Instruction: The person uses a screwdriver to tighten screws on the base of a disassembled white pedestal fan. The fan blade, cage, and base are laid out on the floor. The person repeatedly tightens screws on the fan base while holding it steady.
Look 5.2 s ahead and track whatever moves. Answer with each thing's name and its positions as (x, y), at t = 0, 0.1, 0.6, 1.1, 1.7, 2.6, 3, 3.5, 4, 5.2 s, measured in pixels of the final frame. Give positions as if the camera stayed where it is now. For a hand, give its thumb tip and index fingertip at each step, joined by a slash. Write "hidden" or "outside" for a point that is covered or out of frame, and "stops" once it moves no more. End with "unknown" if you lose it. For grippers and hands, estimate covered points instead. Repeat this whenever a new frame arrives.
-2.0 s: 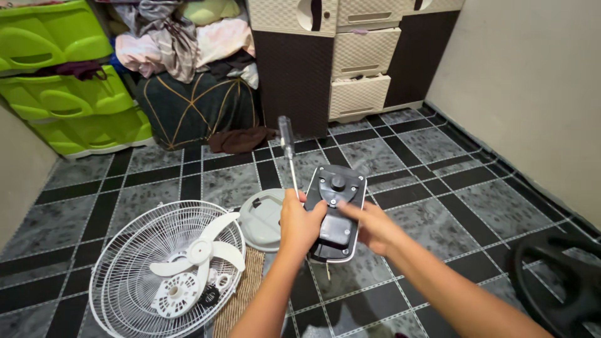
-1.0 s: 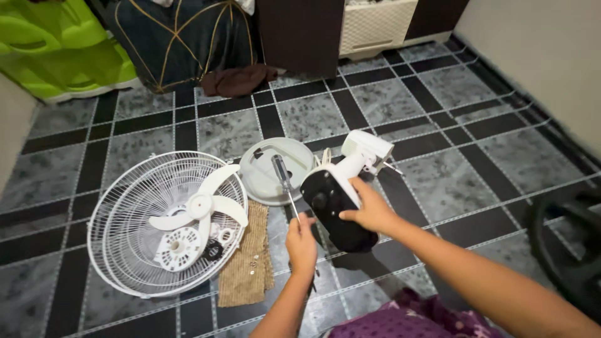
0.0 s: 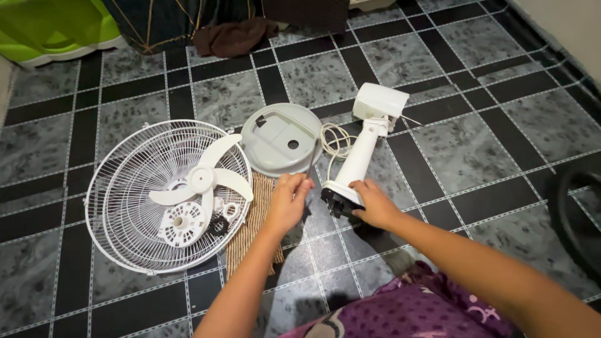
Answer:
long screwdriver with dark handle: (306, 206) (307, 210) (311, 221) (310, 224) (310, 223) (304, 226) (304, 225) (304, 239) (302, 237) (296, 246)
left hand: (308, 182)/(310, 182) (310, 182)/(311, 184) (310, 229)/(310, 227) (308, 232)/(309, 230) (308, 231)/(309, 229) (302, 229)/(300, 228) (301, 228)/(301, 227) (307, 228)/(316, 234) (307, 240)/(310, 217) (297, 266)/(294, 238)
right hand: (355, 214)/(351, 187) (345, 204)/(345, 181) (334, 198)/(320, 200) (324, 204)/(318, 202) (324, 203)/(318, 202) (336, 188)/(329, 179) (334, 188)/(328, 178) (334, 187)/(328, 176) (327, 192)/(332, 178) (319, 195)/(319, 192)

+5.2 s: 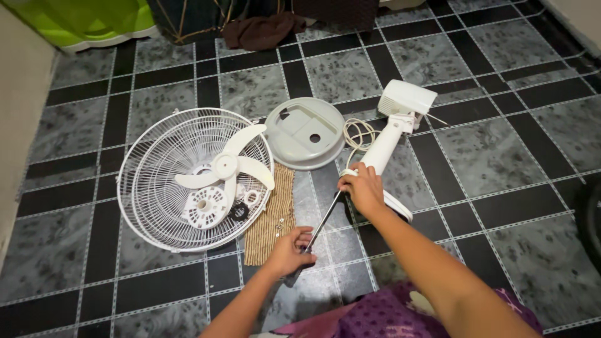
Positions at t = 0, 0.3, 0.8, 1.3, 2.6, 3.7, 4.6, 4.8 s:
long screwdriver with dark handle: (314, 238) (315, 236) (304, 228) (306, 228) (307, 227) (304, 225) (303, 223) (306, 228)
left hand: (314, 258)/(312, 231) (309, 254)/(304, 240) (294, 250)/(283, 242) (297, 252)/(288, 245) (289, 240)/(292, 243) (283, 241)/(285, 254) (287, 243)/(283, 244) (276, 239)/(285, 250)
right hand: (340, 189)/(341, 186) (340, 188)/(340, 186) (342, 188)/(343, 171) (349, 188)/(348, 164) stops

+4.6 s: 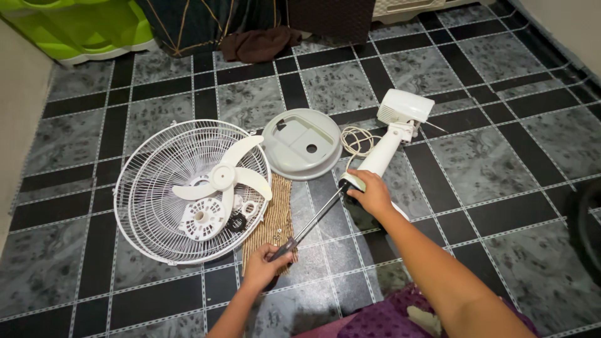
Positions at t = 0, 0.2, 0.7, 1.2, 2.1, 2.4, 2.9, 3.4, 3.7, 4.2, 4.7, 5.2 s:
long screwdriver with dark handle: (304, 232) (307, 237) (308, 237) (305, 232) (307, 237) (308, 236) (301, 235) (307, 238) (304, 238) (305, 233) (304, 233) (276, 214)
left hand: (288, 253)/(285, 254) (278, 249)/(286, 260) (287, 256)/(291, 261) (277, 246)/(283, 250) (286, 252)/(290, 253) (287, 254)/(291, 259) (277, 243)/(284, 255) (295, 260)/(295, 255) (295, 257)/(292, 259) (282, 242)/(288, 250) (287, 247)/(287, 254) (254, 220)/(259, 236)
right hand: (350, 194)/(349, 172) (349, 193)/(349, 171) (349, 193)/(349, 171) (350, 194)/(349, 171) (350, 193)/(349, 171) (350, 194)/(350, 171) (349, 194)/(348, 171) (348, 188)/(341, 182) (347, 186)/(341, 185) (353, 186)/(343, 188) (348, 188)/(345, 188) (324, 180)/(319, 177)

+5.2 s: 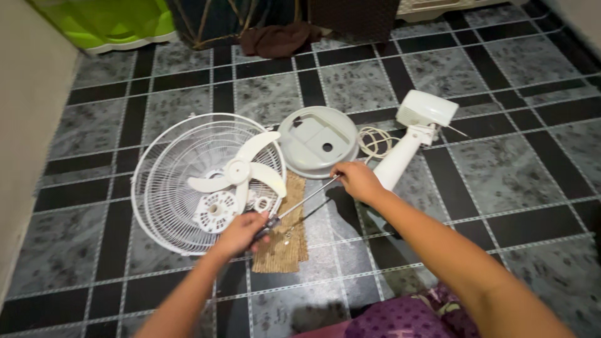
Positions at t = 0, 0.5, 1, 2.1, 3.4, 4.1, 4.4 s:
long screwdriver with dark handle: (289, 209) (254, 198) (269, 208) (325, 231) (332, 227) stops
left hand: (267, 213)/(270, 229) (231, 212)/(234, 226) (250, 218)/(253, 231) (306, 245)/(306, 247) (317, 244)/(310, 240) stops
right hand: (339, 178)/(333, 175) (305, 220)/(305, 215) (299, 234)/(296, 226) (377, 202)/(375, 180) (377, 195)/(382, 169) stops

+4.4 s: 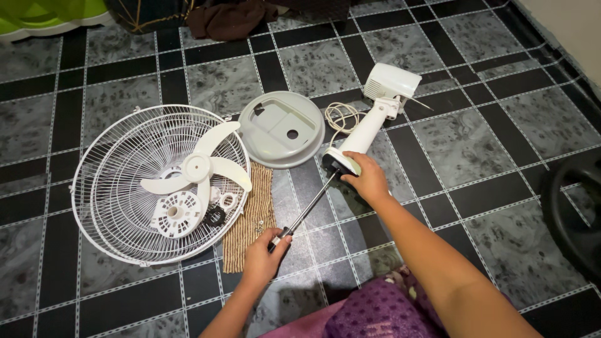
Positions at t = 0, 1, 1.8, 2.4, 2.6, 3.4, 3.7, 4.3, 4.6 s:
long screwdriver with dark handle: (301, 218) (312, 222) (297, 217) (298, 212) (313, 221) (303, 218) (315, 220) (316, 215) (301, 212)
left hand: (289, 238)/(282, 235) (306, 249)/(294, 243) (283, 235)/(276, 229) (292, 236)/(282, 235) (295, 237)/(303, 251) (284, 234)/(286, 238) (289, 235)/(297, 246) (296, 233)/(308, 242) (290, 236)/(281, 231)

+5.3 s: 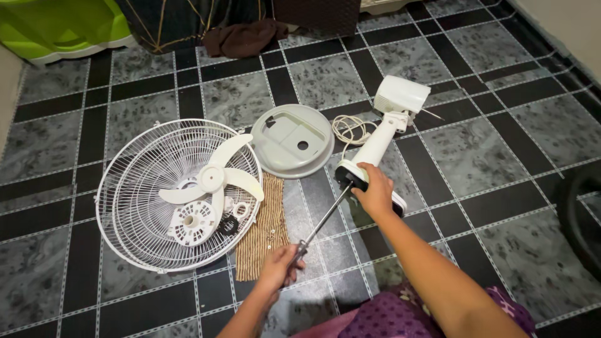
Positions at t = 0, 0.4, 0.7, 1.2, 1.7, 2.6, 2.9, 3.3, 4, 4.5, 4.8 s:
left hand: (298, 251)/(301, 251) (294, 248)/(293, 250) (292, 255)/(296, 260) (298, 261)/(302, 263) (287, 252)/(293, 256) (289, 247)/(297, 261) (302, 258)/(290, 247) (293, 248)/(299, 258) (302, 258)/(297, 248) (301, 260)/(296, 249) (297, 262)/(292, 249)
right hand: (353, 192)/(360, 166) (354, 193)/(360, 166) (357, 188)/(363, 166) (339, 203)/(335, 196) (337, 197)/(337, 198) (338, 197)/(334, 191) (335, 194)/(340, 196) (344, 193)/(337, 187) (354, 186)/(347, 184) stops

